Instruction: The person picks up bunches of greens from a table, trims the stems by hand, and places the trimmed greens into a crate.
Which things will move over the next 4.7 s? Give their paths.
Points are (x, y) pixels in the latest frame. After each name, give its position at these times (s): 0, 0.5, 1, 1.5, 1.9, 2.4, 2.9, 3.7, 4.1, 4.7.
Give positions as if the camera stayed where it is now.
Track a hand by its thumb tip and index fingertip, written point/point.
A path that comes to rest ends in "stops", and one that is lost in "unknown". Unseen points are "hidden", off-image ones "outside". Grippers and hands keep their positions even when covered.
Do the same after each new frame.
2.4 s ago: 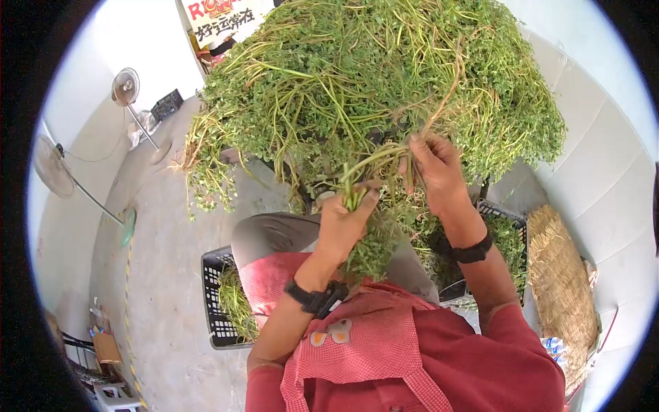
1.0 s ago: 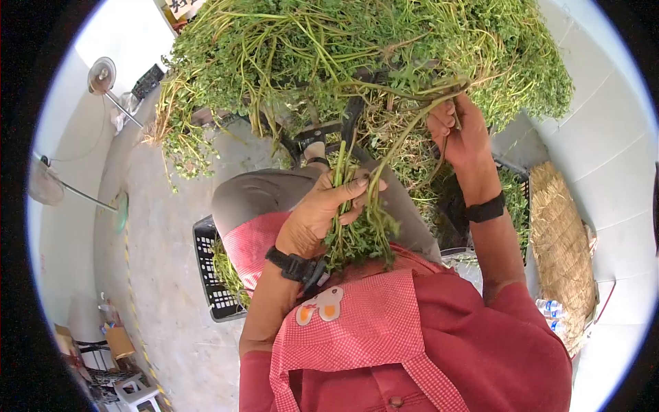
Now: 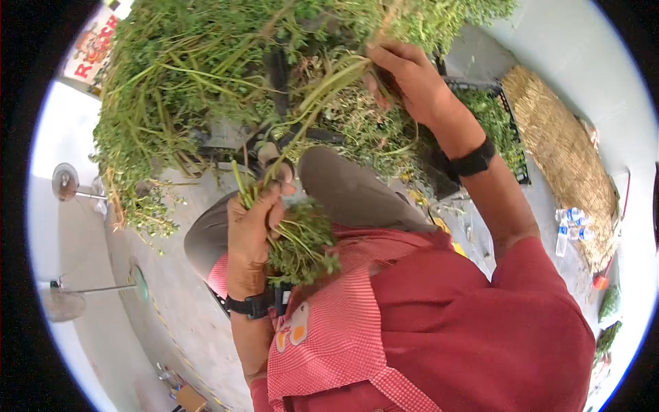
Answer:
bunch of leafy greens: (290, 235) (271, 229) (246, 219) (230, 241) (232, 239) (240, 234) stops
long green stalks with root: (345, 72) (344, 51) hidden hidden hidden hidden hidden hidden hidden hidden
left hand: (276, 182)/(287, 186) (236, 197)/(244, 199) (173, 219)/(186, 206) (176, 230)/(194, 210) (190, 221)/(202, 207) (200, 218)/(210, 207) (200, 218)/(209, 207) (200, 215)/(210, 204) (212, 212)/(221, 204) (201, 215)/(211, 205)
right hand: (374, 45)/(368, 59) (366, 38)/(357, 39) (322, 132)/(318, 128) (209, 208)/(213, 200) (223, 210)/(226, 200) (238, 173)/(232, 174) (240, 209)/(243, 202) (242, 204)/(253, 205) (250, 170)/(258, 165) (256, 204)/(268, 207)

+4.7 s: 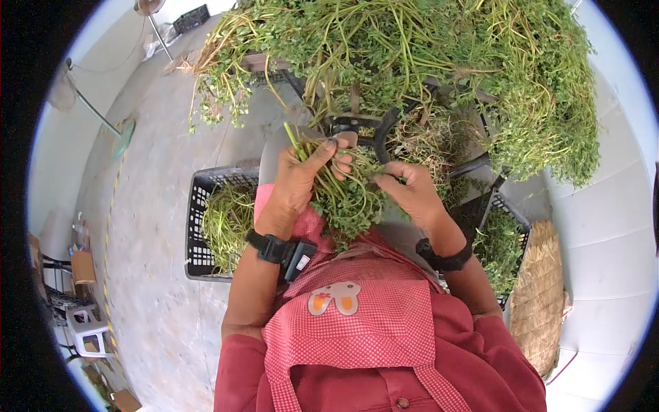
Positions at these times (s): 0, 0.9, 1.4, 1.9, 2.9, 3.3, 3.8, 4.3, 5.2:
left hand: (332, 142)/(342, 143) (335, 143)/(345, 144) (328, 140)/(341, 141) (331, 143)/(343, 142) (330, 144)/(343, 148) (328, 140)/(343, 150) (320, 148)/(329, 155) (328, 140)/(339, 150) (334, 148)/(347, 157)
right hand: (376, 178)/(376, 187) (365, 174)/(361, 172) (392, 171)/(384, 167) (362, 178)/(357, 178) (380, 167)/(380, 166) (402, 155)/(393, 160) (395, 161)/(407, 161) (523, 212)/(535, 206) (353, 170)/(358, 153)

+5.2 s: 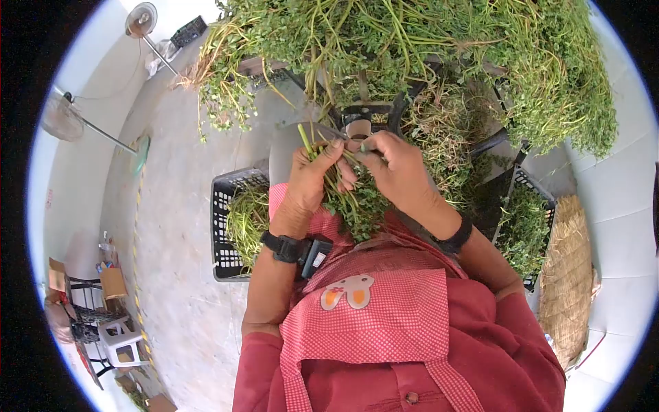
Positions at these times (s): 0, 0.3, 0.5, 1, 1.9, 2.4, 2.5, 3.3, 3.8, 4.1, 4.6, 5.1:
bunch of leafy greens: (350, 194) (352, 189) (348, 194) (344, 193) (349, 188) (339, 190) (335, 191) (347, 193) (342, 173) (326, 164) (361, 177) (367, 190)
left hand: (337, 140)/(353, 148) (338, 136)/(355, 144) (336, 137)/(348, 142) (327, 137)/(340, 139) (336, 137)/(347, 144) (333, 141)/(345, 139) (331, 139)/(343, 142) (309, 122)/(332, 109) (267, 119)/(289, 140) (264, 121)/(292, 139) (316, 118)/(331, 126) (336, 123)/(340, 132)
right hand: (360, 160)/(362, 142) (432, 139)/(442, 135) (356, 176)/(356, 145) (350, 182)/(362, 177) (385, 178)/(394, 146) (359, 165)/(358, 142) (390, 140)/(392, 124) (344, 213)/(337, 189) (361, 139)/(368, 105) (325, 182)/(334, 163) (354, 136)/(352, 136) (368, 142)/(359, 123)

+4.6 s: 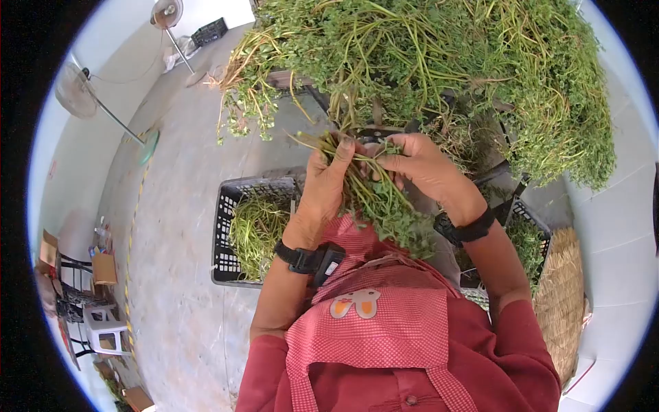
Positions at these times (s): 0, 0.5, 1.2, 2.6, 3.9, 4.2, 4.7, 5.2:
left hand: (346, 138)/(357, 147) (361, 145)/(363, 154) (365, 150)/(366, 152) (352, 148)/(358, 150) (352, 149)/(356, 148) (348, 149)/(357, 151) (341, 142)/(350, 144) (346, 144)/(355, 147)
right hand: (378, 158)/(374, 158) (388, 165)/(381, 147) (397, 143)/(393, 150) (390, 174)/(375, 177) (401, 178)/(403, 183) (402, 180)/(397, 180) (481, 156)/(473, 148) (415, 178)/(417, 171)

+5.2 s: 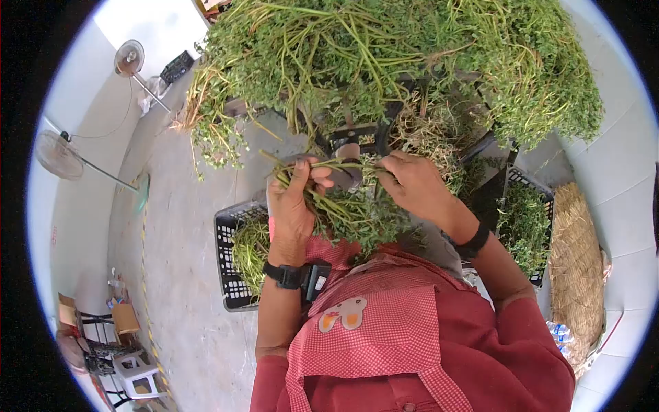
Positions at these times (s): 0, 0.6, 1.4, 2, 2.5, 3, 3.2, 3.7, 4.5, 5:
bunch of leafy greens: (350, 208) (346, 206) (348, 195) (361, 199) (366, 217) (370, 208) (382, 220) (379, 218) (371, 211) (372, 211)
handful of plucked leafy tips: (440, 160) (419, 172) hidden hidden (429, 190) (440, 199) (431, 210) (417, 225) (437, 217) (412, 202)
left hand: (301, 162)/(312, 161) (286, 155)/(297, 149) (287, 153)/(301, 145) (306, 152)/(329, 164) (317, 147)/(328, 166) (314, 145)/(326, 159) (332, 149)/(343, 164) (375, 167)/(373, 170) (345, 159)/(341, 153) (346, 166)/(346, 160)
right hand: (382, 177)/(383, 169) (403, 138)/(392, 136) (373, 194)/(373, 197) (349, 175)/(347, 176) (413, 147)/(400, 154) (429, 170)/(414, 172) (410, 183)/(399, 183) (403, 174)/(408, 176) (428, 196)/(425, 186) (417, 162)/(407, 164)

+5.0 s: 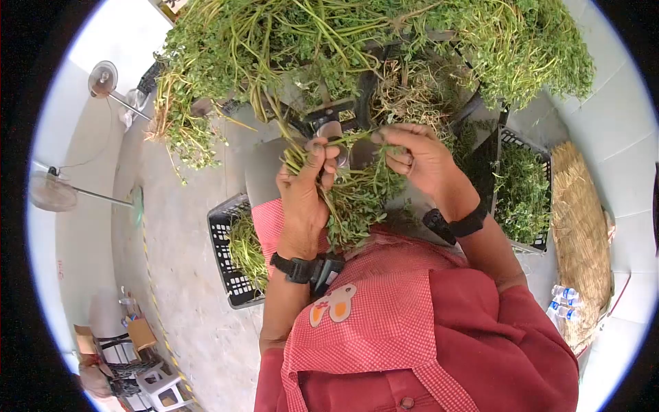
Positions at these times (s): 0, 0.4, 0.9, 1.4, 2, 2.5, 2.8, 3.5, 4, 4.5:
bunch of leafy greens: (348, 192) (339, 192) (339, 199) (322, 205) (337, 218) (310, 188) (348, 203) (350, 207) (362, 202) (366, 205)
handful of plucked leafy tips: (391, 177) (404, 189) (400, 132) (397, 189) (387, 216) hidden hidden hidden hidden hidden
left hand: (313, 148)/(313, 141) (299, 146)/(303, 142) (303, 148)/(311, 146) (257, 158)/(272, 148) (258, 164)/(281, 156) (260, 151)/(277, 132) (285, 152)/(305, 144) (323, 152)/(333, 153) (344, 163)/(341, 159) (346, 164)/(345, 157)
right hand: (392, 133)/(380, 136) (384, 147)/(372, 148) (403, 106)/(399, 115) (369, 155)/(360, 142) (345, 209)/(338, 204) (313, 212)/(327, 190) (336, 183)/(337, 179) (350, 181)/(342, 159) (360, 166)/(358, 167) (351, 172)/(356, 163)

